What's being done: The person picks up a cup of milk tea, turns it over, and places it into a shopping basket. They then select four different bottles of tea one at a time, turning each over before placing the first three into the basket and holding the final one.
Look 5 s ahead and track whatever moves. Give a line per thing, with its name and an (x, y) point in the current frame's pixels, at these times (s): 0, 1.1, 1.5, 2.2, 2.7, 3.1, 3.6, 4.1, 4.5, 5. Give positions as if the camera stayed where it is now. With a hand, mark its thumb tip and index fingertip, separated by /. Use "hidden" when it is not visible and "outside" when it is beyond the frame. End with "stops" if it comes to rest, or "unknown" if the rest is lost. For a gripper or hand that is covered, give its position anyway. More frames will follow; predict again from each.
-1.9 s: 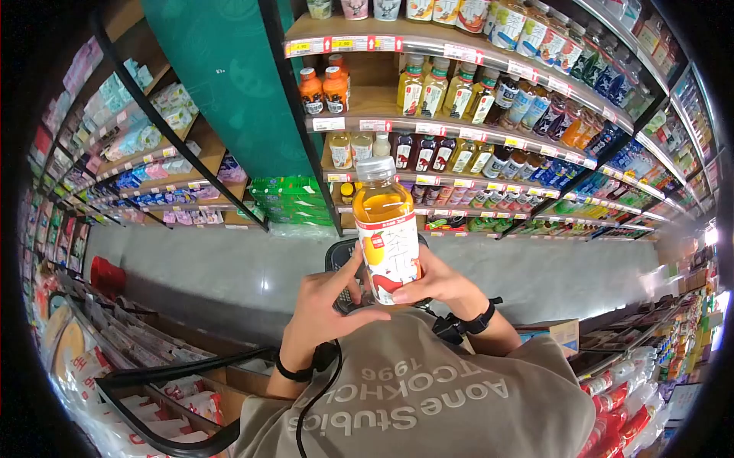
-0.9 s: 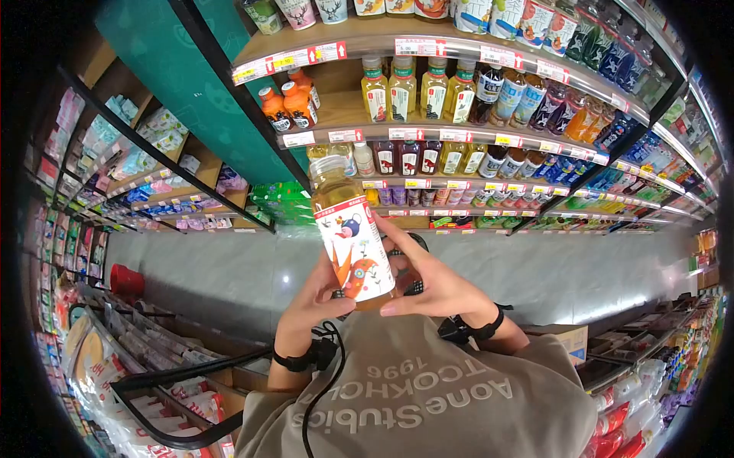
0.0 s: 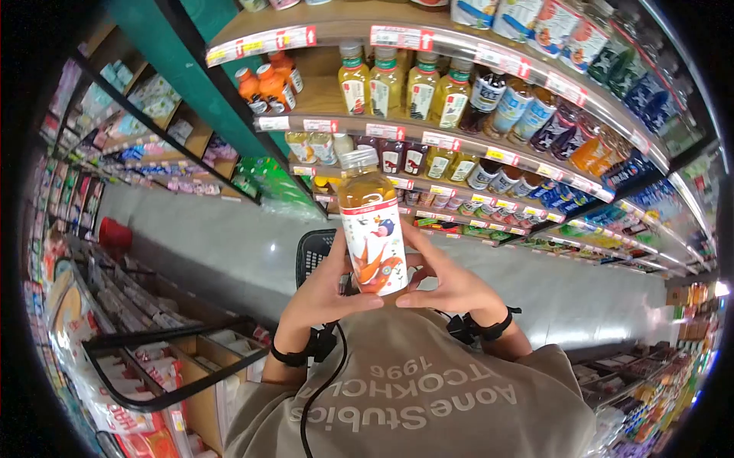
amber tea bottle with red and white label: (372, 227) (379, 246) (380, 246) (382, 273) stops
yellow tea bottle with blue whale label: (474, 11) (474, 11) (474, 11) (474, 11) (474, 11) (474, 11) (474, 11) (474, 11) outside outside
left hand: (382, 303)/(359, 217) (362, 298)/(364, 255) (313, 295)/(310, 269) (296, 322)/(297, 318) (286, 315)/(289, 310) (250, 284)/(255, 279) (252, 263)/(260, 250) (415, 91)/(424, 61) (496, 9)/outside (504, 10)/outside
right hand: (398, 307)/(396, 217) (393, 293)/(372, 250) (374, 252)/(378, 255) (371, 271)/(378, 276) (373, 272)/(375, 275) (367, 256)/(369, 257) (430, 183)/(430, 175) (502, 88)/(505, 66) (512, 136)/(508, 125) (501, 165)/(497, 155)

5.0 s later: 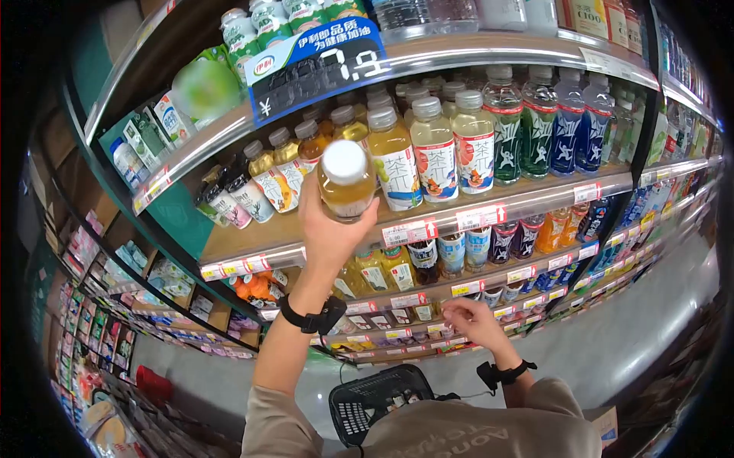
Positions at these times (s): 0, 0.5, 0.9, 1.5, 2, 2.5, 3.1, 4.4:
yellow tea bottle with blue whale label: (346, 183) (340, 347) (289, 393) (251, 420) (267, 434) (320, 441) (421, 427) outside
left hand: (373, 202)/(329, 166) (351, 375)/(348, 341) (270, 405)/(265, 372) (223, 426)/(230, 403) (246, 442)/(250, 414) outside/(266, 434) outside outside
right hand: (447, 316)/(443, 308) (368, 396)/(365, 344) (274, 425)/(283, 381) (236, 443)/(244, 411) (251, 457)/(266, 426) (323, 457)/(336, 420) outside/(399, 411) outside/(331, 446)

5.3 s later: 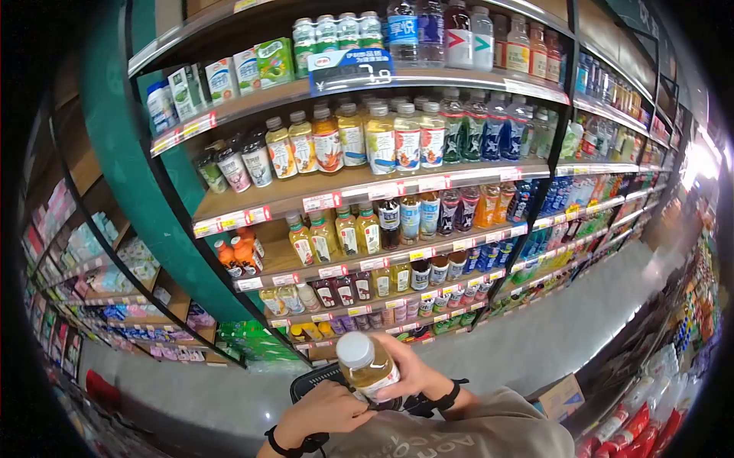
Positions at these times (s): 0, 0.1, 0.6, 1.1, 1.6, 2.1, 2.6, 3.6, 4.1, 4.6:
yellow tea bottle with blue whale label: (370, 370) (386, 361) (408, 348) (404, 329) (395, 321) (346, 348) (353, 353) (401, 312) (362, 347) (342, 368)
left hand: (374, 416)/(350, 416) (368, 416)/(343, 417) (372, 415)/(361, 415) (396, 400)/(374, 402) (413, 392)/(381, 393) (382, 414)/(348, 413) (366, 413)/(338, 412) (399, 388)/(364, 390) (391, 405)/(353, 403) (365, 423)/(329, 418)
right hand: (375, 395)/(361, 335) (388, 390)/(377, 330) (412, 376)/(399, 321) (411, 355)/(391, 303) (398, 342)/(382, 293) (349, 367)/(339, 313) (351, 370)/(348, 320) (401, 329)/(390, 286) (363, 368)/(348, 318) (341, 393)/(329, 334)

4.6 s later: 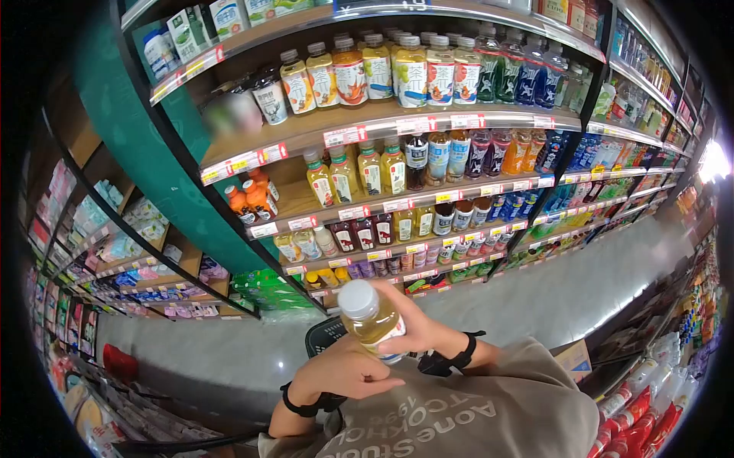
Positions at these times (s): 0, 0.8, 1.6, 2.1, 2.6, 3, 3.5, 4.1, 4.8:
yellow tea bottle with blue whale label: (374, 323) (384, 297) (366, 290) (355, 292) (326, 280) (339, 286) (347, 334) (329, 316) (370, 335)
left hand: (398, 386)/(358, 381) (375, 364)/(365, 357) (381, 326)/(361, 277) (360, 323)/(352, 277) (321, 305)/(324, 265) (332, 305)/(336, 270) (340, 345)/(346, 315) (327, 323)/(331, 314) (368, 341)/(371, 341)
right hand: (373, 353)/(359, 283) (402, 273)/(369, 274) (371, 284)/(374, 252) (404, 272)/(401, 271) (420, 316)/(441, 315) (388, 315)/(416, 320) (375, 323)/(360, 289) (346, 307)/(343, 305) (368, 341)/(367, 346)

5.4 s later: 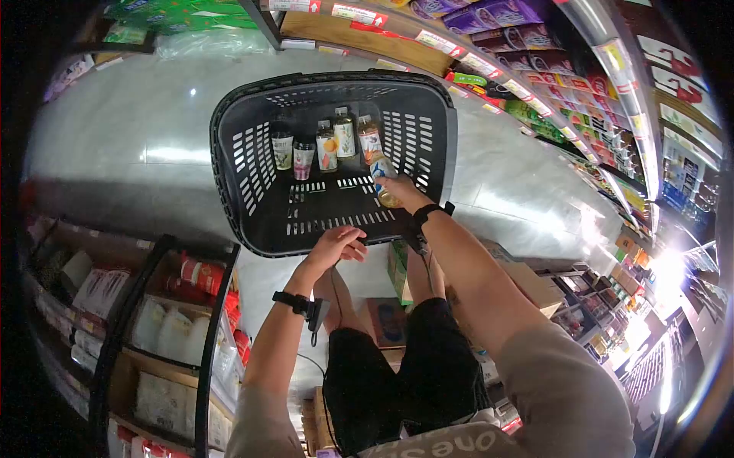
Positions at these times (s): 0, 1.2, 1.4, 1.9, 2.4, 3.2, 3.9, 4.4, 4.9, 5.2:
yellow tea bottle with blue whale label: hidden hidden hidden hidden hidden hidden outside (639, 443) (654, 426) (662, 416)
left hand: (357, 229)/(364, 237) (284, 269)/(280, 265) (272, 335)/(275, 319) (269, 353)/(270, 333) (298, 357)/(297, 348) unknown
right hand: (374, 179)/(383, 186) (486, 256)/(479, 244) (644, 313)/(643, 282) unknown

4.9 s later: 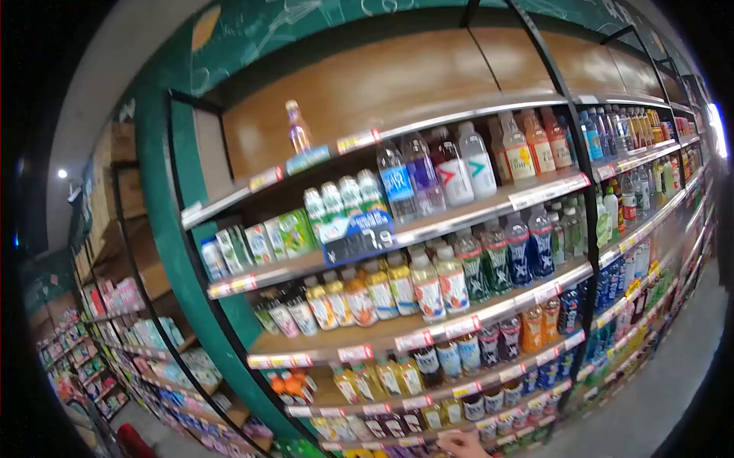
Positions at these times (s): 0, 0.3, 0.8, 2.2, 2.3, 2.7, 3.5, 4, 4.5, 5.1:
left hand: outside/(441, 452) outside outside outside outside outside outside outside outside outside
right hand: (440, 444)/(438, 443) outside/(427, 457) outside outside outside outside outside outside outside outside

